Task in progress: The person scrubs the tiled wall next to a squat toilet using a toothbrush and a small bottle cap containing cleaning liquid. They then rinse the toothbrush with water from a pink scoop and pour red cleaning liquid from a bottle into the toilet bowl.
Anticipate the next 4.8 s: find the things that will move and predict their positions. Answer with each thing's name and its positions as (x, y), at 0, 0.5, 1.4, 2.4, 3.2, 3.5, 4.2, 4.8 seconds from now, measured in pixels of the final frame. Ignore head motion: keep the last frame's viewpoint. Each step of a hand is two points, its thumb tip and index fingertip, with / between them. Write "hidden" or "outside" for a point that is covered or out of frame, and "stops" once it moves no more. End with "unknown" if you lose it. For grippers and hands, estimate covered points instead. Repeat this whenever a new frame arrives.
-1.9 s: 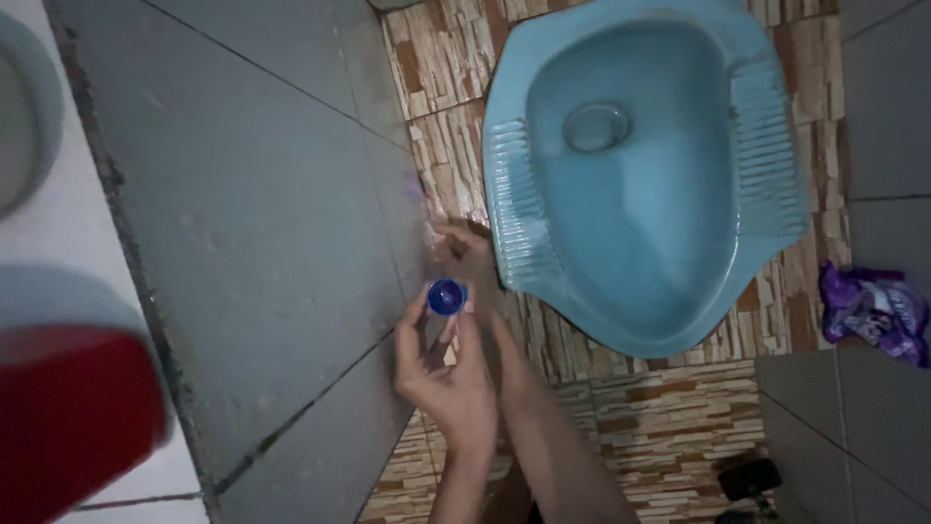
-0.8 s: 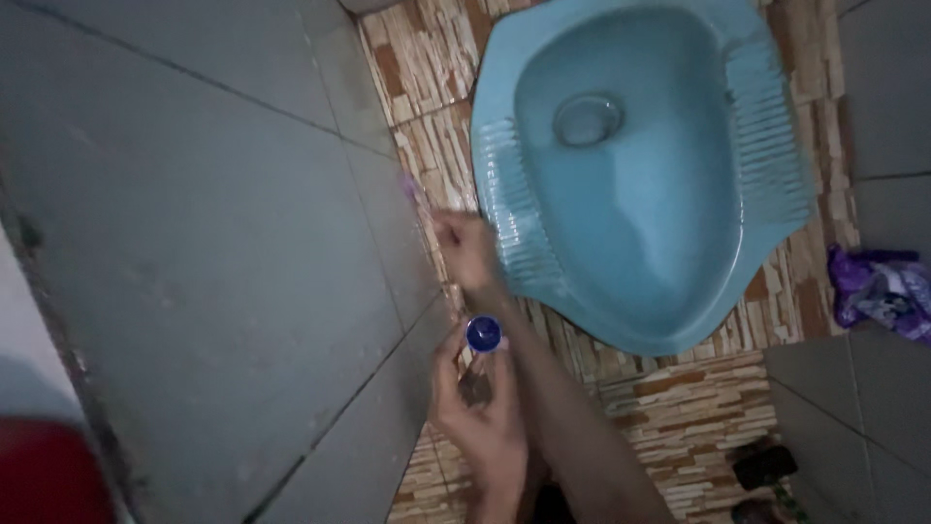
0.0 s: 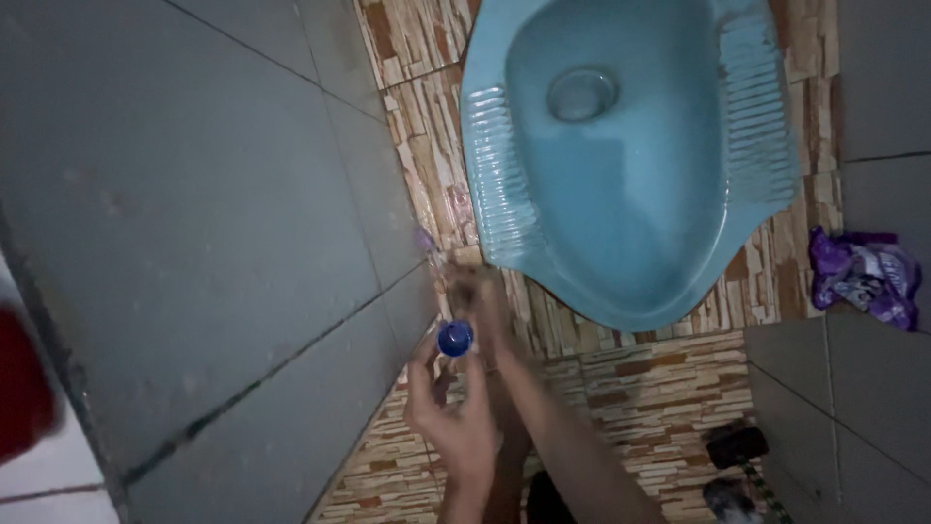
small blue bottle cap: (454, 339) (447, 350) (407, 298) (388, 283) (290, 180) (294, 142) (282, 118) (270, 100)
clear toothbrush with purple head: (441, 266) (443, 284) (388, 201) (579, 247) (441, 120) (320, 35) (306, 81) (335, 80)
left hand: (471, 352)/(442, 331) (466, 363)/(431, 346) (430, 312)/(391, 291) (409, 307)/(358, 254) (328, 207)/(274, 170) (327, 158)/(278, 133) (310, 128)/(264, 112) (296, 107)/(254, 93)
right hand: (449, 277)/(447, 283) (439, 308)/(440, 286) (404, 229)/(400, 211) (670, 300)/(615, 218) (498, 151)/(464, 100) (362, 80)/(338, 34) (325, 110)/(321, 100) (332, 92)/(327, 81)

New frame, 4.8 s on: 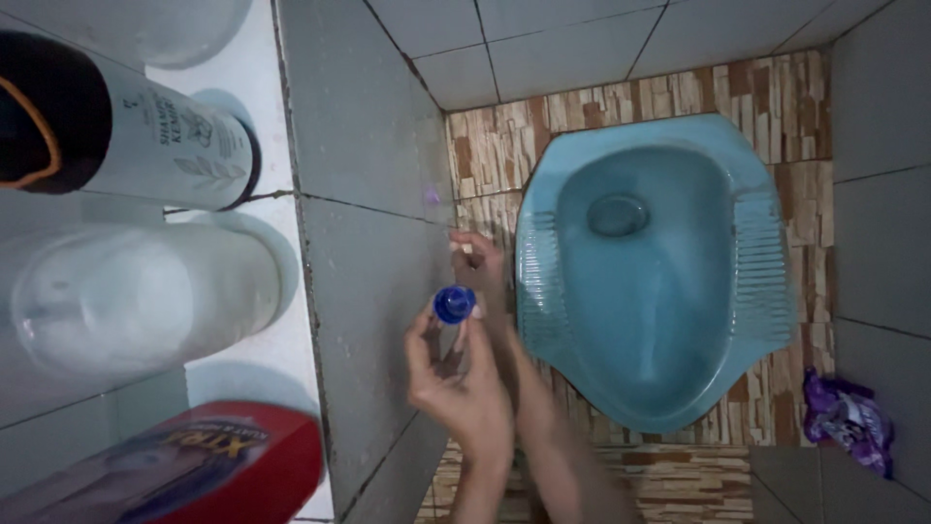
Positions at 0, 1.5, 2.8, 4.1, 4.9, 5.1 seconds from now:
small blue bottle cap: (454, 304) (448, 247) (492, 268) (467, 239) (467, 247) (470, 256)
clear toothbrush with purple head: (452, 236) (459, 162) (607, 266) (463, 157) (452, 136) (431, 128)
left hand: (471, 313)/(443, 296) (464, 258)/(435, 245) (501, 281)/(484, 253) (483, 244)/(460, 233) (485, 256)/(460, 240) (485, 262)/(461, 250)
right hand: (450, 245)/(446, 235) (461, 175)/(452, 149) (640, 296)/(613, 257) (471, 174)/(463, 156) (456, 153)/(451, 130) (445, 152)/(442, 130)

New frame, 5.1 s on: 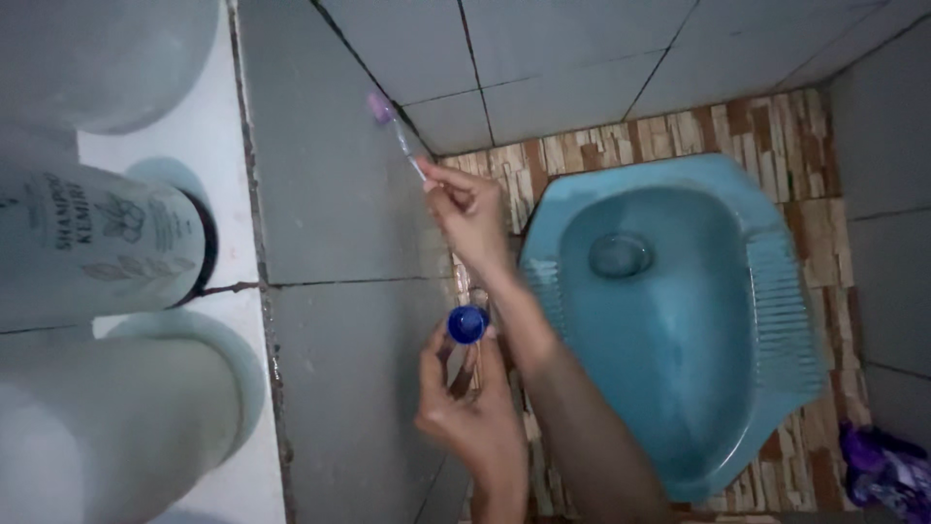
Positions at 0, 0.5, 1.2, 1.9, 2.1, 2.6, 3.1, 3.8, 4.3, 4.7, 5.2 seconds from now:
small blue bottle cap: (467, 325) (461, 328) (462, 341) (466, 382) (473, 390) (495, 403) (539, 369) (490, 275) (485, 270) (475, 274) (476, 273)
clear toothbrush with purple head: (416, 166) (434, 207) (443, 247) (460, 311) (458, 309) (641, 416) (617, 388) (454, 190) (454, 173) stops
left hand: (485, 332)/(456, 316) (479, 335)/(451, 321) (484, 355)/(454, 331) (485, 391)/(456, 366) (489, 402)/(460, 378) (505, 419)/(473, 387) (537, 392)/(522, 358) (502, 281)/(479, 259) (491, 279)/(472, 261) (487, 288)/(466, 267) (485, 290)/(461, 261)
right hand: (433, 192)/(429, 167) (447, 235)/(443, 210) (461, 281)/(459, 259) (466, 349)/(459, 330) (467, 344)/(460, 328) (696, 464)/(664, 417) (668, 431)/(616, 385) (466, 214)/(455, 189) (463, 210)/(453, 188) (462, 196)/(452, 179) (455, 185)/(448, 170)

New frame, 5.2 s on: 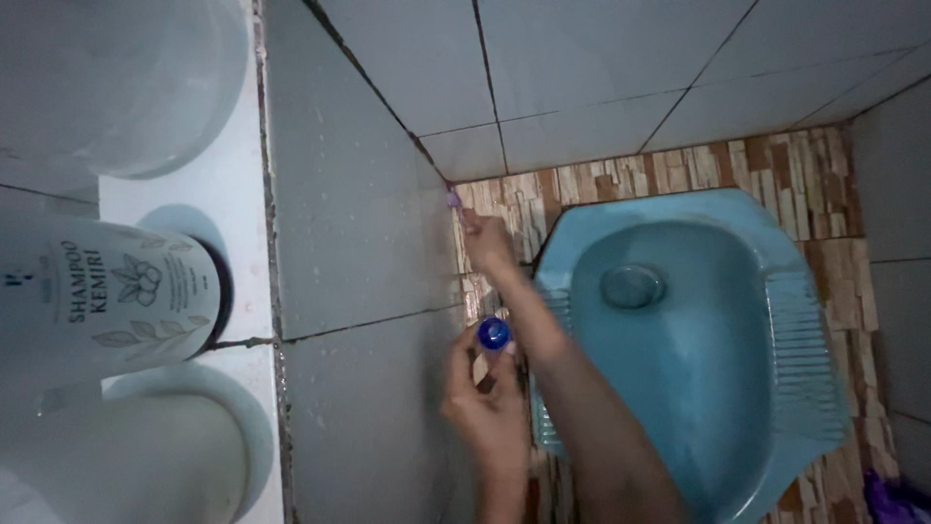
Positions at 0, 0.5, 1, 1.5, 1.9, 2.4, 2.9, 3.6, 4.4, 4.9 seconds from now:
small blue bottle cap: (493, 333) (497, 335) (492, 329) (490, 347) (495, 348) (496, 357) (493, 356) (495, 343) (536, 374) (586, 468)
clear toothbrush with purple head: (464, 218) (470, 200) (470, 243) (458, 270) (456, 293) (461, 281) (481, 317) (485, 282) (636, 258) outside
left hand: (502, 351)/(479, 320) (509, 347)/(487, 322) (506, 341)/(481, 323) (504, 358)/(479, 344) (511, 364)/(482, 340) (515, 374)/(492, 353) (510, 365)/(484, 350) (511, 353)/(489, 334) (556, 398)/(514, 357) (605, 496)/(565, 453)
right hand: (470, 229)/(463, 213) (471, 201)/(467, 204) (477, 262)/(462, 233) (463, 294)/(462, 261) (503, 340)/(478, 305) (475, 305)/(465, 281) (498, 376)/(485, 348) (493, 287)/(483, 269) (679, 309)/(644, 257) outside

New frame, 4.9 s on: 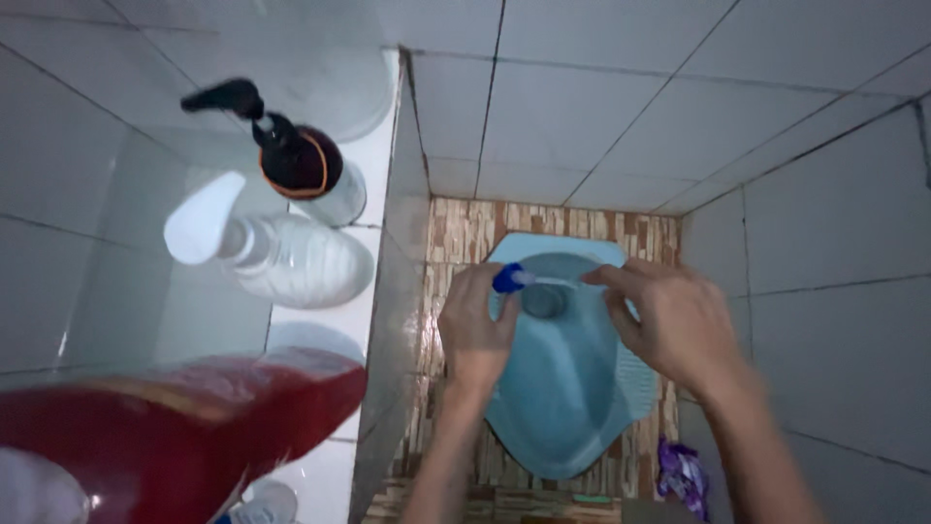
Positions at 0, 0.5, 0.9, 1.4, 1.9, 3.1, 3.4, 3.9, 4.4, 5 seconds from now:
small blue bottle cap: (508, 278) (474, 213) (467, 219) (461, 252) (469, 250) (467, 249) (473, 261) (470, 261) (470, 252) (472, 252)
clear toothbrush with purple head: (580, 284) (515, 76) (474, 87) (498, 109) (492, 146) (509, 177) (550, 234) (555, 216) (510, 162) (508, 132)
left hand: (512, 293)/(502, 268) (485, 222)/(466, 204) (477, 234)/(456, 214) (471, 260)/(457, 241) (476, 262)/(464, 244) (473, 259)/(463, 242) (473, 273)/(466, 251) (472, 273)/(462, 249) (479, 265)/(463, 247) (482, 264)/(469, 247)
right hand: (609, 296)/(588, 278) (552, 87)/(535, 77) (505, 100)/(484, 95) (522, 124)/(505, 119) (514, 138)/(497, 135) (521, 185)/(519, 177) (572, 235)/(576, 228) (582, 221)/(577, 216) (532, 168)/(518, 163) (523, 149)/(527, 153)

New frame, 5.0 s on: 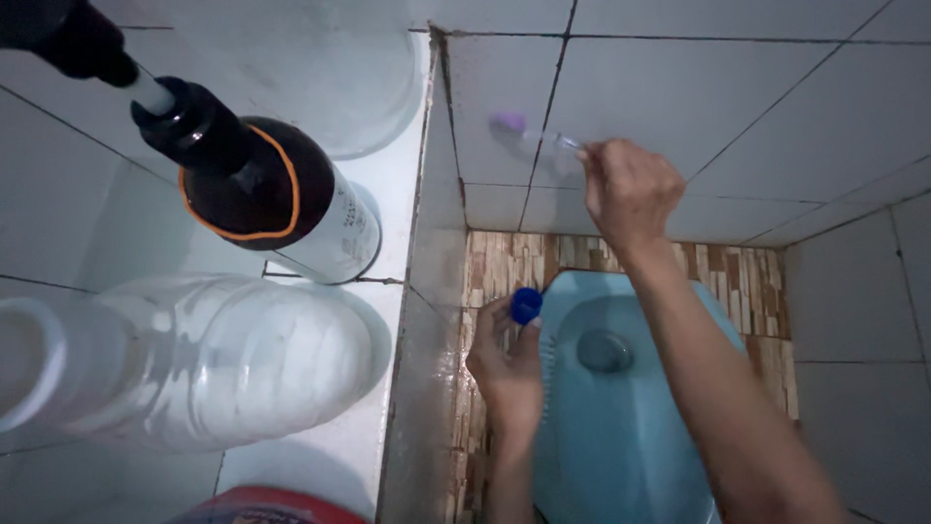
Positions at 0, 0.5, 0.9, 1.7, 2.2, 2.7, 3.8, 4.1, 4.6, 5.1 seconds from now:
small blue bottle cap: (525, 306) (523, 308) (527, 317) (534, 333) (530, 308) (522, 308) (527, 309) (526, 307) (534, 304) (534, 303)
clear toothbrush with purple head: (569, 144) (531, 163) (587, 252) (644, 257) (532, 223) (511, 235) (505, 232) (517, 216) (524, 236) (541, 233)
left hand: (539, 323)/(521, 299) (536, 323)/(516, 304) (531, 334)/(519, 305) (546, 345)/(529, 321) (545, 324)/(527, 307) (532, 324)/(516, 307) (537, 323)/(522, 307) (535, 323)/(522, 304) (544, 316)/(529, 300) (546, 315)/(535, 300)
right hand: (589, 165)/(596, 170) (556, 180)/(557, 181) (612, 260)/(621, 250) (667, 265)/(670, 252) (553, 232)/(541, 222) (516, 249)/(524, 241) (516, 234)/(520, 239) (530, 222)/(527, 216) (539, 242)/(537, 240) (556, 240)/(551, 235)

